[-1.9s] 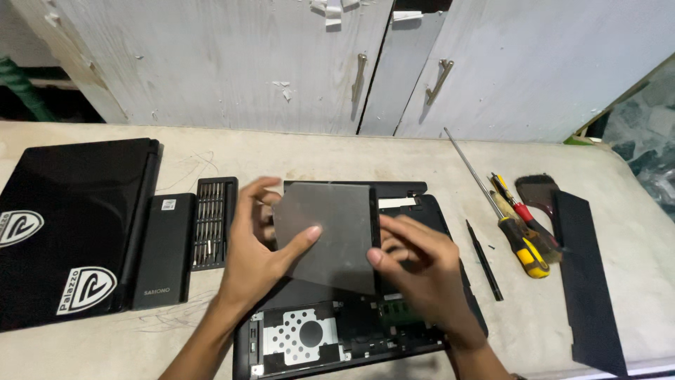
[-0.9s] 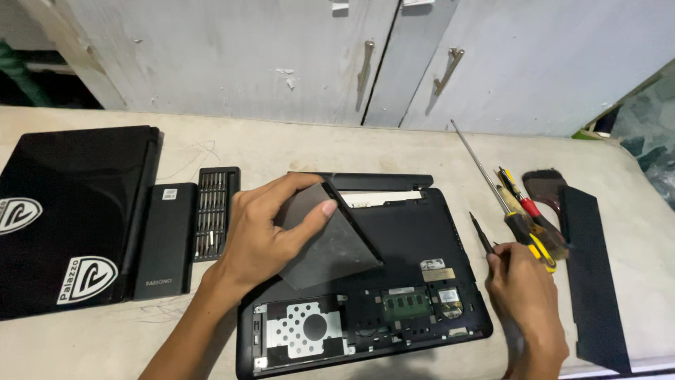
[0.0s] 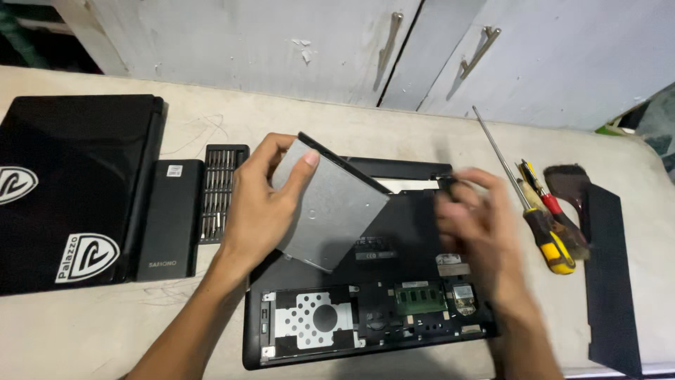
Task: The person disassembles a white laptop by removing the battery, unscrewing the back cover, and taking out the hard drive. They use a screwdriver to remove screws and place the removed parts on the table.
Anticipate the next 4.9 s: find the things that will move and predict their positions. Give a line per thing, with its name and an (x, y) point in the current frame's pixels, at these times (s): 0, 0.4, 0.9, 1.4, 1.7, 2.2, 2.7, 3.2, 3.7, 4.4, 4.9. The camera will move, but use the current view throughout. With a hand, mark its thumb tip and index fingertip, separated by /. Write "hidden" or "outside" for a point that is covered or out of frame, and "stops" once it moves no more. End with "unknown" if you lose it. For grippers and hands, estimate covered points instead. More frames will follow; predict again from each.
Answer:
silver optical disc drive: (329, 203) (375, 222) (375, 245) (377, 261) (356, 235) (384, 203) (386, 187) (364, 240) (387, 208) (294, 152) (480, 192)
slim black precision screwdriver: (447, 206) (479, 200) (529, 286) (577, 245) (529, 225) (674, 220) (547, 317) (520, 255) (506, 224) (526, 251) (530, 258)
left hand: (313, 155)/(311, 157) (329, 174)/(329, 186) (329, 187)/(334, 194) (319, 211)/(307, 210) (290, 179)/(275, 168) (307, 207)/(320, 174) (325, 180)/(317, 129) (346, 355)/(332, 121) (332, 180)/(316, 124) (245, 157)/(218, 122) (390, 233)/(366, 158)
right hand: (451, 209)/(459, 183) (424, 225)/(458, 187) (407, 282)/(465, 247) (453, 244)/(455, 237) (446, 190)/(473, 231) (517, 166)/(518, 228) (443, 245)/(444, 233) (362, 316)/(367, 299) (470, 231)/(465, 215) (525, 257)/(535, 247) (523, 208)/(520, 187)

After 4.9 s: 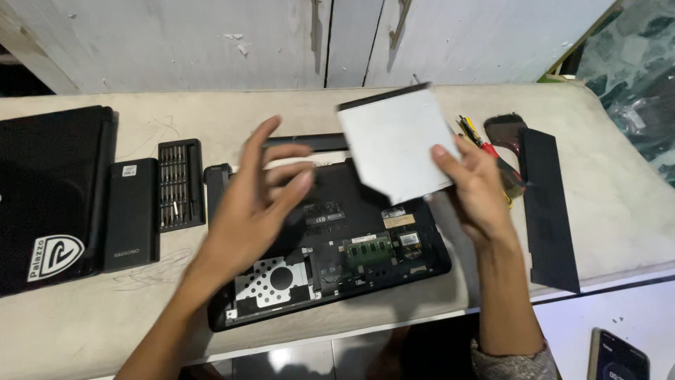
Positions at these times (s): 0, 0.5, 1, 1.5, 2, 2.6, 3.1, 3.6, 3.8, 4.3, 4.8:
silver optical disc drive: (399, 144) (351, 87) (317, 108) (312, 110) stops
slim black precision screwdriver: (458, 197) (457, 201) (457, 201) (457, 201) (457, 201) (460, 200) (461, 158) (348, 248) (306, 261) (320, 233) (334, 232)
left hand: (302, 182)/(280, 124) (269, 317)/(239, 252) (264, 324)/(240, 257) (263, 320)/(243, 267) (264, 319)/(249, 266) (259, 314)/(242, 269) (226, 304)/(218, 286) (255, 295)/(230, 265) (291, 292)/(243, 253) (307, 265)/(295, 279) (306, 268)/(300, 285)
right hand: (433, 150)/(440, 136) (375, 82)/(372, 72) (337, 89)/(338, 101) (343, 97)/(342, 75) (505, 165)/(500, 163) (465, 198)/(472, 196) (483, 170)/(489, 160) (353, 252)/(352, 254) (309, 272)/(293, 265) (315, 238)/(302, 236) (353, 230)/(338, 227)

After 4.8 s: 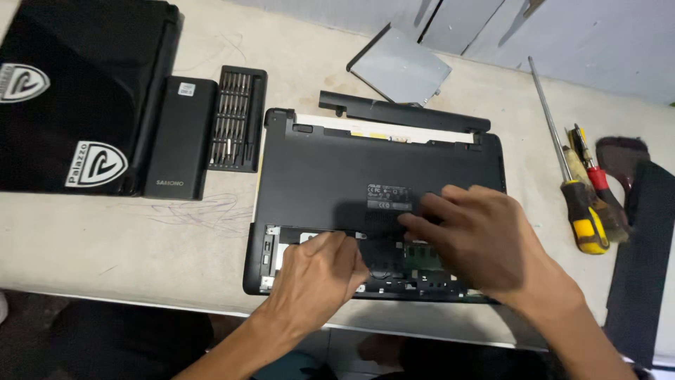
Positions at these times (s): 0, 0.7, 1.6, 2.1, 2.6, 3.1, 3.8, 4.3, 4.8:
left hand: (353, 251)/(343, 267) (347, 255)/(340, 273) (345, 253)/(337, 273) (356, 258)/(340, 272) (348, 257)/(339, 275) (346, 253)/(334, 276) (351, 257)/(338, 274) (357, 264)/(342, 272) (364, 267)/(345, 270)
right hand: (421, 228)/(405, 219) (403, 239)/(415, 275) (391, 248)/(404, 260) (396, 228)/(390, 262) (399, 224)/(404, 254) (401, 228)/(410, 243) (403, 234)/(408, 268) (389, 234)/(393, 265) (372, 234)/(377, 256)

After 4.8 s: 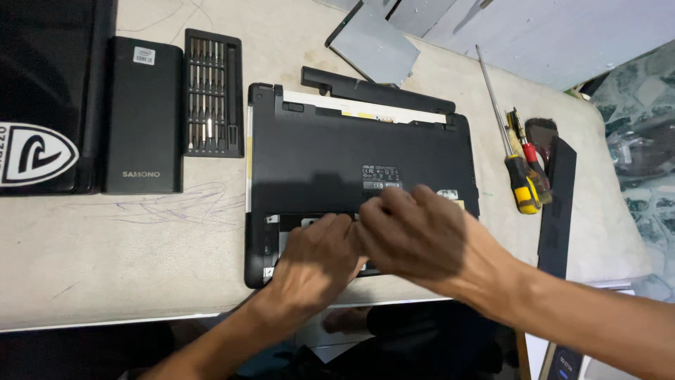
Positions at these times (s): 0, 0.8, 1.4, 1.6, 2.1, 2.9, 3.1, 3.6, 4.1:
slim black precision screwdriver: hidden (397, 203) (403, 199) (372, 240) (363, 256) (388, 233) (381, 260) (370, 266) (359, 266)
left hand: (361, 244)/(348, 250) (357, 236)/(347, 251) (363, 235)/(346, 246) (368, 257)/(351, 244) (362, 233)/(348, 246) (363, 238)/(346, 244) (365, 233)/(347, 243) stops
right hand: (385, 212)/(393, 232) (458, 214)/(392, 183) (408, 204)/(407, 188) (387, 213)/(365, 211) (371, 211)/(371, 208) (402, 216)/(383, 211) (379, 213)/(374, 209) (370, 218)/(376, 218) (368, 219)/(381, 224)

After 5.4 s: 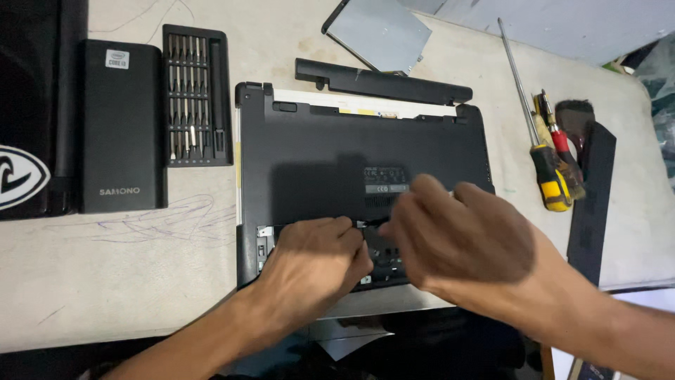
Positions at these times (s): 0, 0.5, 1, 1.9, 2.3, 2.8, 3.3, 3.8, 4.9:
slim black precision screwdriver: (382, 223) (396, 217) (429, 203) (534, 197) (527, 201) (531, 211) stops
hard drive in perforated metal caddy: (314, 256) (314, 256) (314, 256) (314, 256) (314, 256) (314, 256) (311, 262) (340, 245) (393, 203)
left hand: (363, 246)/(346, 260) (366, 230)/(351, 243) (393, 225)/(399, 207) (511, 183)/(502, 168) (374, 235)/(350, 239) (311, 313)/(241, 194) (313, 308)/(239, 198) (327, 289)/(315, 263) (341, 198)/(354, 183)
right hand: (396, 225)/(438, 242) (424, 203)/(421, 216) (457, 199)/(461, 196) (557, 218)/(564, 199) (528, 219)/(537, 202) (359, 263)/(361, 272) (351, 247)/(353, 264) (397, 223)/(399, 236) (425, 213)/(437, 203)

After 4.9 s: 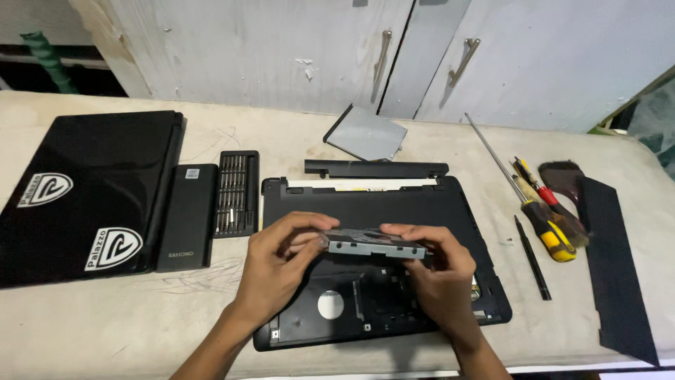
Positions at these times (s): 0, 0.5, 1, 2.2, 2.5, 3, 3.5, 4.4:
slim black precision screwdriver: (532, 259) (532, 259) (532, 259) (538, 237) (549, 227) (545, 228) (542, 226) (431, 237)
hard drive in perforated metal caddy: (371, 244) (372, 234) (346, 239) (300, 236) (304, 238) stops
left hand: (325, 238)/(331, 225) (328, 244)/(329, 224) (345, 254)/(336, 228) (321, 234)/(315, 209) (325, 236)/(321, 211) (328, 236)/(326, 211) (329, 235)/(327, 211) (322, 233)/(317, 203)
right hand: (397, 250)/(405, 240) (392, 250)/(404, 229) (368, 270)/(385, 226) (556, 250)/(539, 235) (554, 235)/(549, 218) (531, 225)/(535, 220) (519, 226)/(524, 225) (447, 246)/(433, 228)

